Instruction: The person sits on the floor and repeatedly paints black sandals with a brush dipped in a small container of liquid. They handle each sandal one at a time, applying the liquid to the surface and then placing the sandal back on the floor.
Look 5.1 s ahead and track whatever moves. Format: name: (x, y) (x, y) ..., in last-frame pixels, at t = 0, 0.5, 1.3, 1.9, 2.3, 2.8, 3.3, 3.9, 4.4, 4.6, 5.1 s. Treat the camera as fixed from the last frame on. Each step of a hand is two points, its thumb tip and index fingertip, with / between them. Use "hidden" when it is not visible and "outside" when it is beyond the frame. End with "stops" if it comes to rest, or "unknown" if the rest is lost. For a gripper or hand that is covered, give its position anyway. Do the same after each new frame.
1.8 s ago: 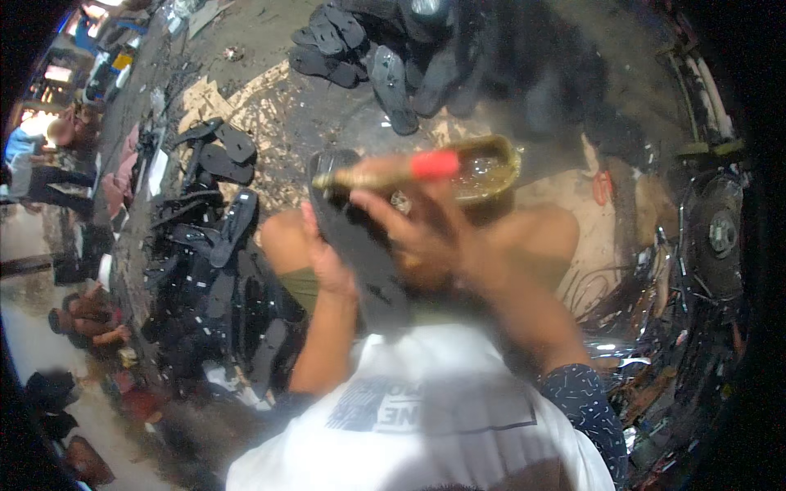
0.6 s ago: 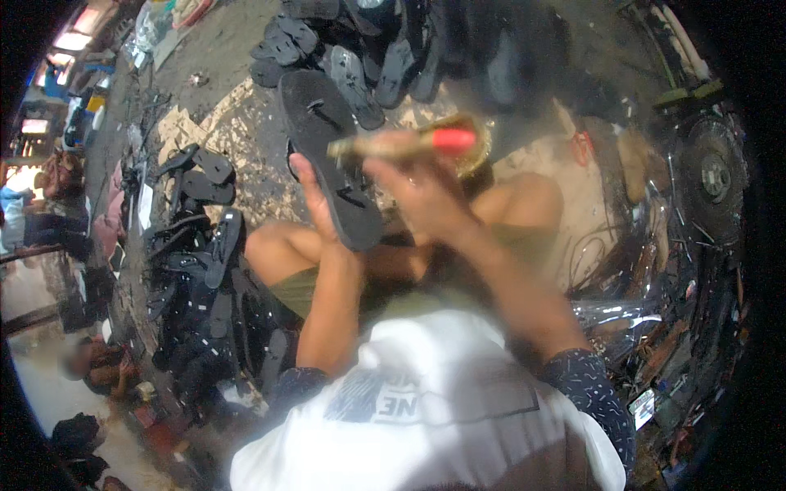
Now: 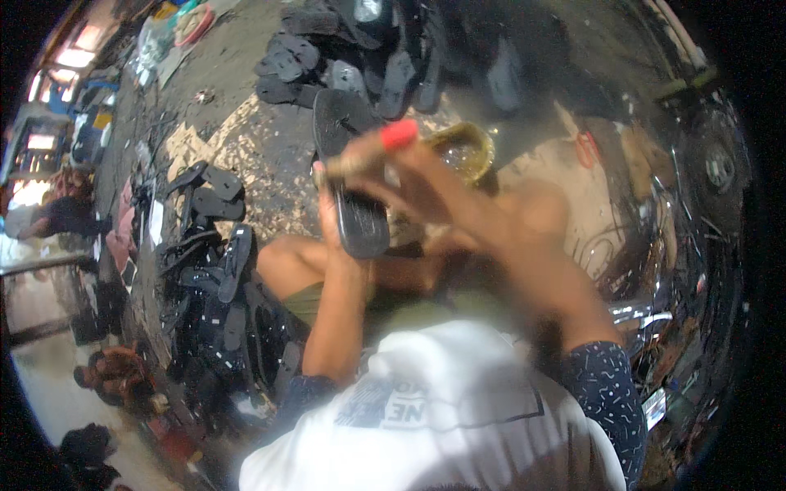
wooden brush with red tip: (366, 152) (560, 140) (482, 127) (531, 117) (363, 156) (385, 131) (497, 108) (393, 174) (383, 225) (512, 154) (530, 142)
black sandal: (350, 174) (409, 43) hidden hidden hidden hidden hidden hidden hidden hidden hidden
black sandal: (235, 261) (235, 261) (239, 242) (280, 249) (350, 236) (357, 240) (357, 259) (332, 172) (335, 167) (354, 157) hidden
left hand: (302, 168)/(345, 154) (368, 32)/(396, 38) (235, 241)/(229, 237) (302, 262)/(260, 236) (295, 227)/(329, 199) (298, 235)/(335, 202) (325, 267)/(364, 254) (298, 169)/(343, 147) (307, 172)/(348, 154) (329, 134)/(362, 124) outside
right hand: (355, 200)/(339, 164) (523, 147)/(526, 135) (469, 145)/(480, 145) (535, 118)/(541, 114) (344, 182)/(344, 160) (376, 166)/(376, 148) (486, 133)/(486, 121) (378, 208)/(369, 193) (388, 250)/(366, 231) (467, 182)/(463, 161) (498, 169)/(505, 157)

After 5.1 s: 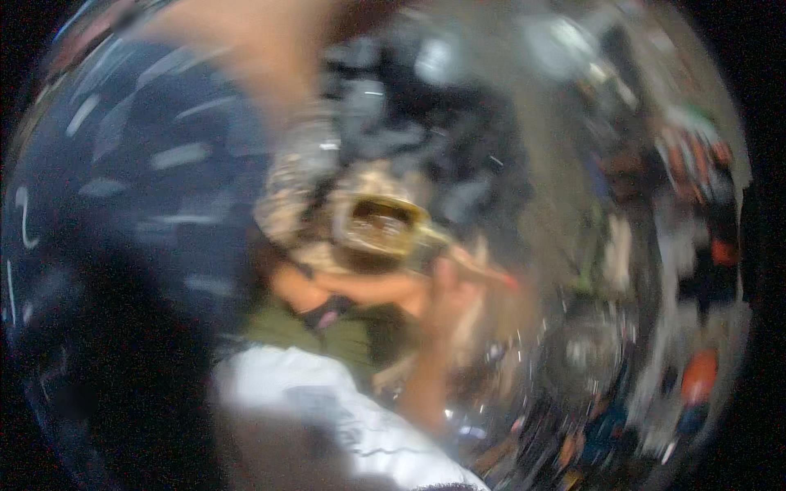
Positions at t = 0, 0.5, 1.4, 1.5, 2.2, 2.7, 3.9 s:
wooden brush with red tip: (473, 261) (481, 248) (387, 227) (443, 223) (379, 204) (386, 206) (360, 249)
black sandal: hidden hidden (187, 205) (207, 238) (302, 265) (276, 285) (319, 188)
black sandal: hidden hidden (230, 134) (340, 175) (340, 175) (340, 175) hidden
left hand: (502, 67)/(486, 63) (189, 137)/(186, 123) (171, 210)/(170, 189) (202, 248)/(191, 215) (270, 219)/(311, 219) (228, 245)/(279, 241) (291, 168)/(334, 168)
right hand: (439, 263)/(443, 258) (472, 244)/(467, 258) (385, 231)/(393, 222) (419, 228)/(424, 218) (339, 216)/(353, 195) (369, 221)/(383, 209) (324, 251)/(334, 229)

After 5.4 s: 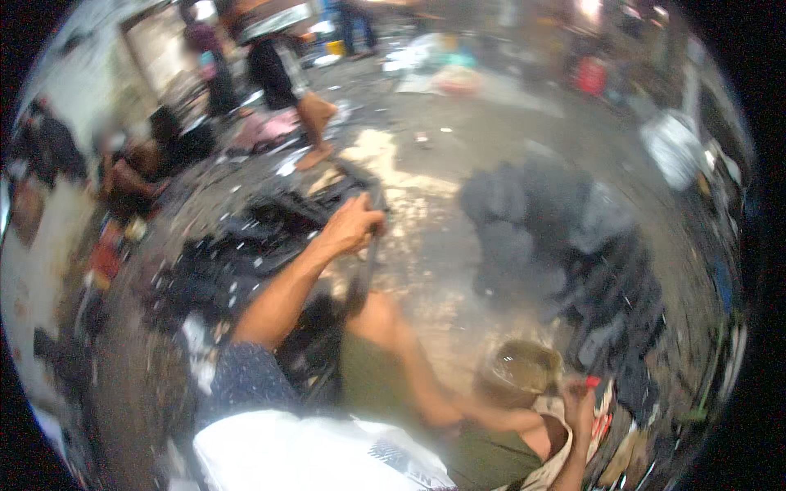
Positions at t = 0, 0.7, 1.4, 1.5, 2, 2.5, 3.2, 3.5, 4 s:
wooden brush with red tip: (575, 384) (587, 349) (502, 320) (470, 351) (527, 351) (608, 369) (516, 363) (507, 343) (587, 413)
black sandal: (365, 252) (381, 309) (455, 366) (445, 351) (437, 392) (490, 315) (507, 303) (517, 320) (592, 231)
left hand: (366, 236)/(378, 228) (400, 330)/(389, 290) (419, 320)/(458, 329) (415, 314)/(453, 322) (393, 372)/(430, 381) (452, 297)/(475, 304) (473, 274)/(507, 287) (485, 301)/(511, 313) (565, 210)/(578, 219)
right hand: (568, 386)/(574, 380) (582, 347)/(582, 343) (471, 324)/(481, 309) (448, 341)/(453, 327) (524, 363)/(530, 358) (580, 367)/(577, 374) (489, 356)/(507, 340) (490, 353)/(499, 332) (564, 402)/(575, 395)

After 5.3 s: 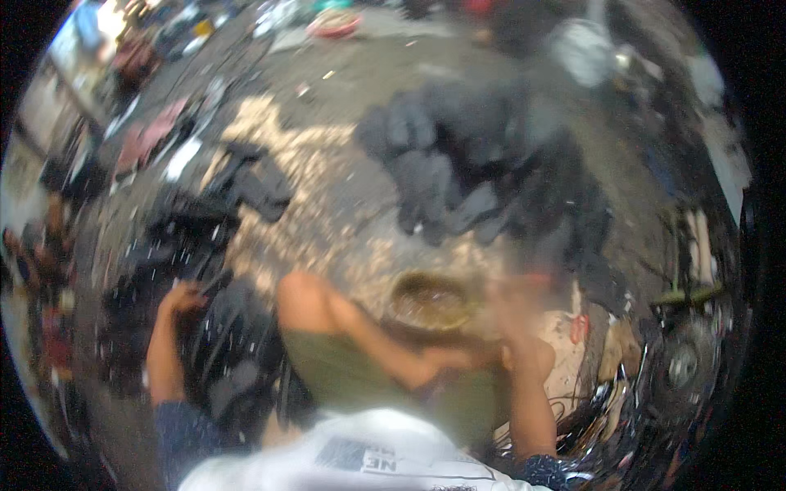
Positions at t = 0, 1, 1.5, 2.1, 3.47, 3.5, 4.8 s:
wooden brush with red tip: (510, 288) (575, 265) (438, 273) (504, 298) (555, 310) (556, 309) (584, 313)
black sandal: (209, 290) (309, 257) (384, 328) (373, 332) hidden hidden hidden
left hand: (202, 303)/(203, 288) (318, 285)/(318, 267) (340, 294)/(384, 282) (342, 320)/(382, 320) (389, 239)/(390, 247) (363, 248)/(363, 255) (304, 355)/(290, 323)
right hand: (491, 286)/(492, 293) (554, 258)/(549, 253) (409, 286)/(420, 265) (475, 304)/(471, 295) (532, 313)/(531, 307) (536, 309)/(532, 304) (568, 325)/(571, 315)

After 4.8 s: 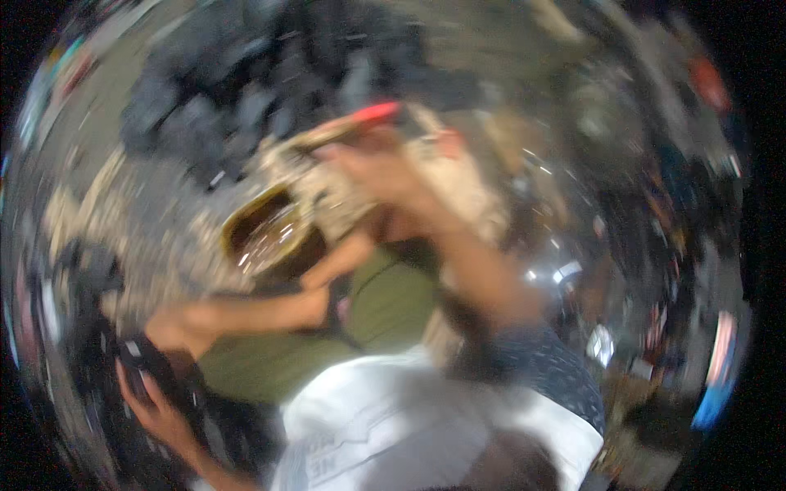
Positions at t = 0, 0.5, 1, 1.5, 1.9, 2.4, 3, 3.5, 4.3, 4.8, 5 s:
wooden brush with red tip: (338, 129) (312, 150) (219, 223) (263, 173) (238, 278) (192, 225) (341, 237) (418, 152) (276, 201) (315, 201) (386, 114)
black sandal: (150, 374) (150, 336) (227, 316) (257, 344) (173, 288) (223, 280) (279, 215) hidden hidden hidden hidden
left hand: (145, 381)/(123, 367) (174, 342)/(135, 314) (178, 317)/(200, 278) (209, 351)/(244, 309) (155, 312)/(177, 270) (165, 276)/(193, 244) (252, 193)/(293, 188) (180, 247)/(206, 263) (144, 439)/(133, 434) (177, 369)/(163, 359) (207, 358)/(160, 334)
right hand: (327, 155)/(326, 142) (302, 170)/(294, 160) (204, 263)/(197, 240) (248, 214)/(244, 198) (210, 296)/(206, 272) (209, 292)/(200, 271) (329, 264)/(323, 240) (396, 163)/(395, 178) (275, 229)/(270, 212) (327, 193)/(323, 180) (364, 133)/(366, 122)

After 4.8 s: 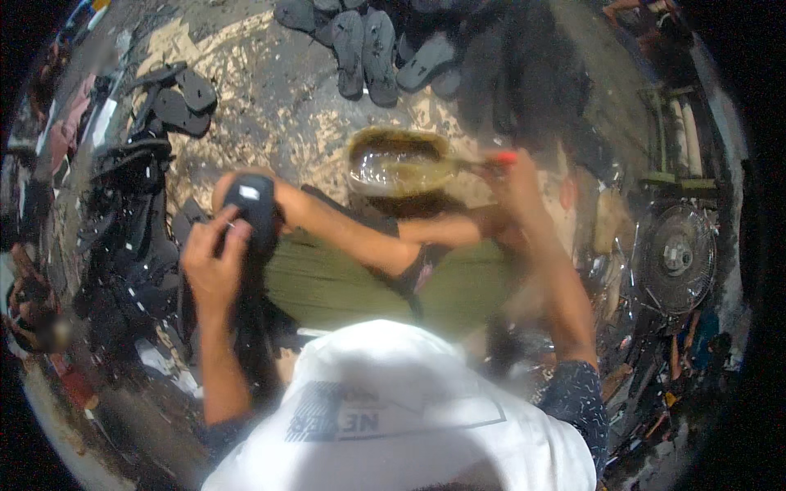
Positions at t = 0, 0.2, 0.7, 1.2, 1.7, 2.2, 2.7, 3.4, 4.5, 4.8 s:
wooden brush with red tip: (467, 164) (573, 140) (367, 141) (398, 117) (475, 136) (439, 148) (404, 190) (608, 216) (395, 146) (483, 129)
black sandal: (250, 218) (261, 212) (323, 231) (334, 243) (310, 236) (338, 138) (347, 133) (501, 101) hidden hidden
black sandal: hidden hidden hidden hidden hidden hidden hidden hidden (157, 259) (190, 220)
left hand: (243, 232)/(232, 214) (283, 238)/(254, 188) (264, 205)/(302, 171) (283, 212)/(332, 179) (278, 245)/(309, 225) (296, 140)/(350, 128) (315, 136)/(359, 118) (491, 76)/(505, 98) (138, 261)/(142, 239) (202, 213)/(167, 207)
right hand: (481, 165)/(485, 152) (554, 142)/(552, 134) (340, 163)/(340, 142) (382, 147)/(386, 132) (460, 159)/(454, 142) (394, 179)/(398, 153) (394, 209)/(370, 182) (580, 211)/(585, 193) (407, 160)/(414, 149) (459, 152)/(461, 138)

